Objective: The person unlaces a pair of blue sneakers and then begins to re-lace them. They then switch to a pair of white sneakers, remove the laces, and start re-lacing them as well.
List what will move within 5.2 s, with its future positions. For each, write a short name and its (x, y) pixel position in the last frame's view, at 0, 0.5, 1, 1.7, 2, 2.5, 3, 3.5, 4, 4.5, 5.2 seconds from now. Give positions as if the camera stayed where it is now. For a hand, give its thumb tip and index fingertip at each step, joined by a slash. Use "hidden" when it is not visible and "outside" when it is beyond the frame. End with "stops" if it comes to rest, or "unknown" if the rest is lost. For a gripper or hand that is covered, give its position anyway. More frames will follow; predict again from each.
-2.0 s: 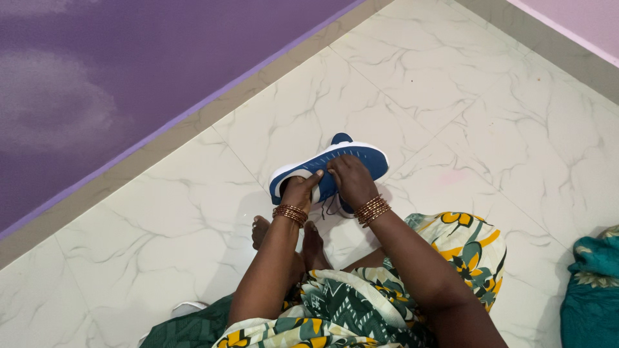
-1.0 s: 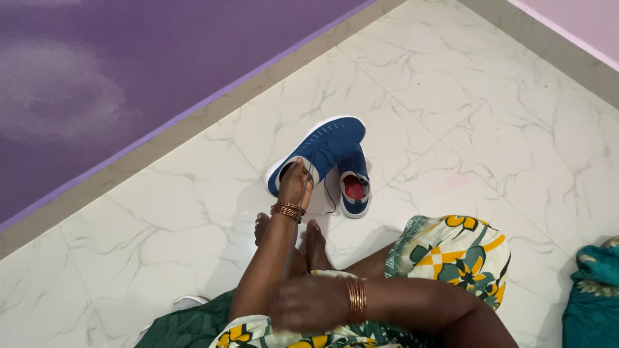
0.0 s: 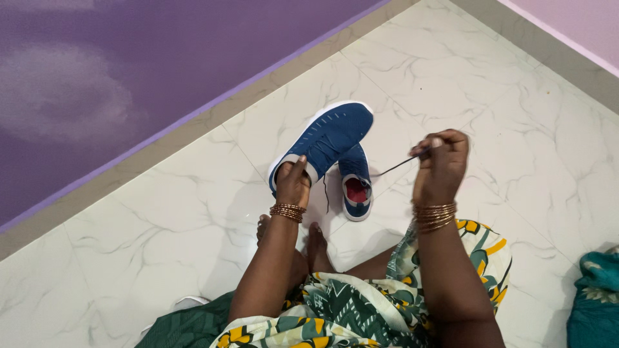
blue sneaker: (321, 147) (325, 147) (325, 151) (329, 154) (330, 153) (333, 154) (329, 154) (331, 153) (335, 149) stops
dark blue shoelace: (372, 175) (327, 172) (333, 168) (334, 168) (334, 168) (335, 168) (329, 177) (334, 166) (337, 163) (334, 168) (336, 169)
left hand: (301, 157)/(303, 162) (313, 166)/(309, 147) (317, 164)/(317, 149) (324, 168)/(323, 154) (323, 174)/(319, 157) (324, 175)/(319, 158) (324, 173)/(319, 156) (322, 169)/(322, 167) (323, 166)/(320, 162) (320, 165)/(317, 153) (320, 164)/(317, 161)
right hand: (435, 140)/(444, 136) (337, 180)/(336, 177) (342, 176)/(341, 170) (340, 178)/(340, 172) (341, 180)/(337, 172) (340, 180)/(338, 172) (336, 185)/(333, 173) (337, 181)/(335, 171) (336, 175)/(339, 167) stops

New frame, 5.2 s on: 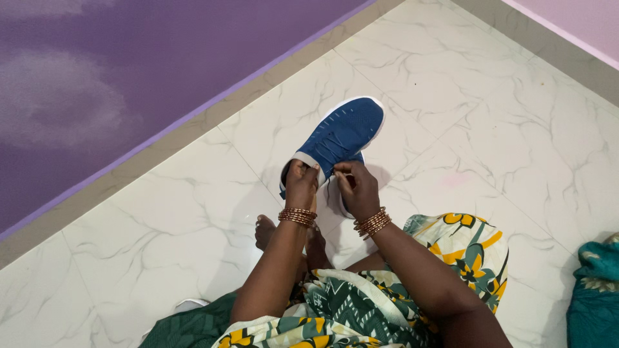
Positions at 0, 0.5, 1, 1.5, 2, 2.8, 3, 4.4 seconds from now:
blue sneaker: (331, 145) (329, 146) (327, 146) (307, 133) (311, 132) (282, 115) (300, 126) (289, 151)
dark blue shoelace: (333, 168) (330, 173) (324, 186) (308, 187) (315, 184) (302, 179) (308, 174) (325, 176)
left hand: (317, 164)/(314, 161) (319, 166)/(316, 158) (306, 157)/(303, 164) (280, 152)/(282, 154) (281, 147)/(295, 139) (260, 148)/(267, 128) (278, 151)/(288, 137) (274, 152)/(268, 164)
right hand: (337, 173)/(338, 167) (332, 179)/(332, 167) (312, 233)/(309, 225) (297, 306)/(293, 301) (322, 190)/(318, 186) (326, 185)/(322, 178) (333, 176)/(327, 168) (390, 150)/(385, 141)

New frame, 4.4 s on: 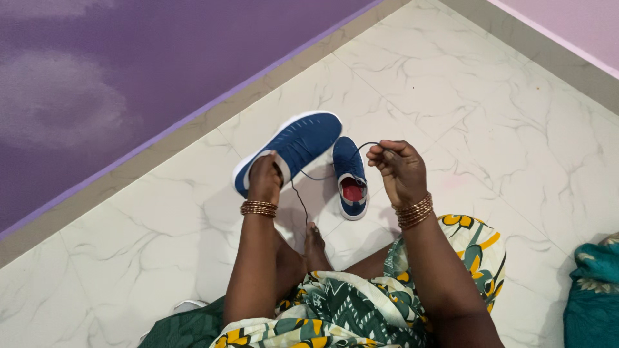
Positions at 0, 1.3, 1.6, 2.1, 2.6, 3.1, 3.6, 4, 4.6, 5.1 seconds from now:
blue sneaker: (288, 152) (331, 172) (331, 173) (326, 173) (329, 174) (332, 178) (330, 174) (334, 171) (301, 148) (289, 138)
dark blue shoelace: (324, 177) (332, 193) (331, 193) (331, 193) (330, 193) (331, 194) (330, 192) (321, 198) (304, 186) (295, 194)
left hand: (273, 153)/(267, 165) (326, 173)/(320, 182) (327, 173)/(318, 182) (327, 176)/(319, 185) (328, 176)/(320, 181) (330, 177)/(321, 184) (329, 177)/(331, 177) (318, 167)/(319, 175) (275, 155)/(283, 153) (266, 152)/(279, 140)
right hand: (388, 151)/(384, 142) (339, 173)/(340, 167) (339, 174)/(340, 169) (338, 179)/(343, 175) (339, 179)/(340, 175) (340, 177)/(339, 172) (336, 183)/(333, 173) (317, 199)/(312, 194) (291, 287)/(289, 280) (311, 218)/(306, 211)

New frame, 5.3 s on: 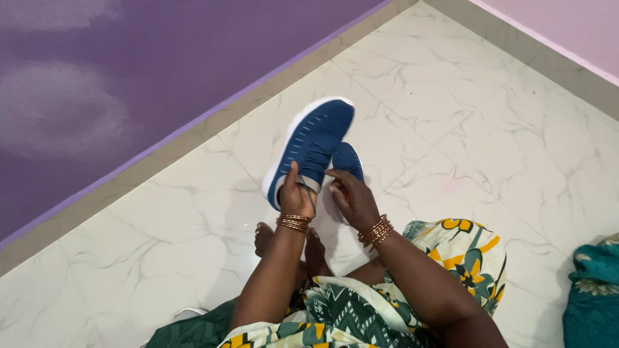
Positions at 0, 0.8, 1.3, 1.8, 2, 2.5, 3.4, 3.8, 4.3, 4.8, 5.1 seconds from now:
blue sneaker: (309, 155) (299, 153) (280, 197) (282, 189) (280, 196) stops
dark blue shoelace: (318, 174) (305, 185) (309, 189) (304, 185) (303, 187) (303, 190) (285, 166) (282, 171) (276, 172) (287, 178) (284, 179)
left hand: (293, 162)/(302, 158) (275, 164)/(280, 170) (273, 184)/(280, 188) (292, 190)/(288, 189) (277, 182)/(275, 180) (287, 194)/(286, 193) (281, 165)/(285, 161) (279, 172)/(278, 172) (272, 172)/(267, 166) (285, 179)/(288, 180) (282, 182)/(282, 175)
right hand: (331, 189)/(329, 173) (313, 201)/(309, 196) (332, 175)/(330, 173) (334, 174)/(328, 172) (336, 175)/(328, 172) (342, 178)/(333, 175) (287, 142)/(284, 138) (283, 153)/(279, 147) (285, 174)/(284, 173) (291, 161)/(288, 162) (294, 169)/(292, 171)

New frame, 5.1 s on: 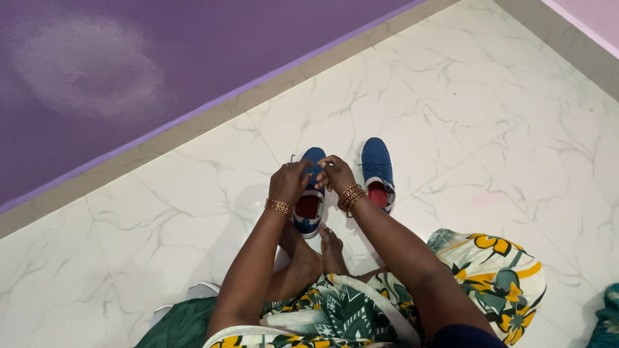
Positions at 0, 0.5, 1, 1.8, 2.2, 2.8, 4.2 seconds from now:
dark blue shoelace: (311, 173) (308, 179) (306, 187) (299, 183) (300, 180) (301, 182) (309, 185)
left hand: (309, 176)/(310, 168) (303, 170)/(306, 177) (269, 185)/(268, 188) (285, 173)/(276, 179) (288, 159)/(294, 171) (302, 178)/(303, 183) (302, 193)/(298, 191)
right hand: (322, 163)/(320, 165) (308, 179)/(313, 179) (352, 185)/(358, 191) (311, 174)/(311, 178) (303, 187)/(302, 182) (303, 203)/(296, 194) (324, 190)/(325, 187)

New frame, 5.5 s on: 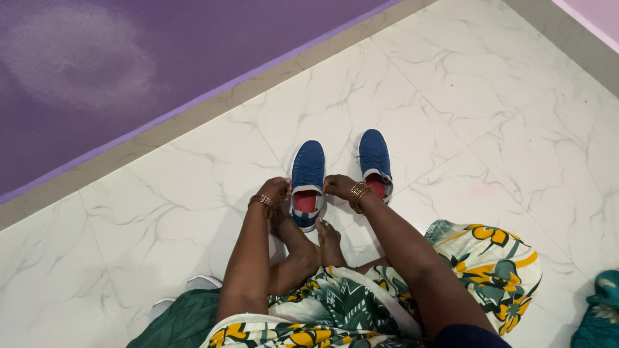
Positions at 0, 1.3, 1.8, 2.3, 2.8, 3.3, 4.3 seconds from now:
left hand: (290, 178)/(292, 183) (305, 183)/(302, 177) (310, 183)/(307, 179) (309, 184)/(304, 183) (309, 185)/(310, 178) (309, 181)/(305, 178) (306, 179)/(303, 178)
right hand: (323, 189)/(326, 191) (311, 185)/(308, 181) (311, 180)/(310, 182) (312, 175)/(312, 178) (313, 172)/(312, 175) (312, 179)/(309, 175) (322, 174)/(321, 167)

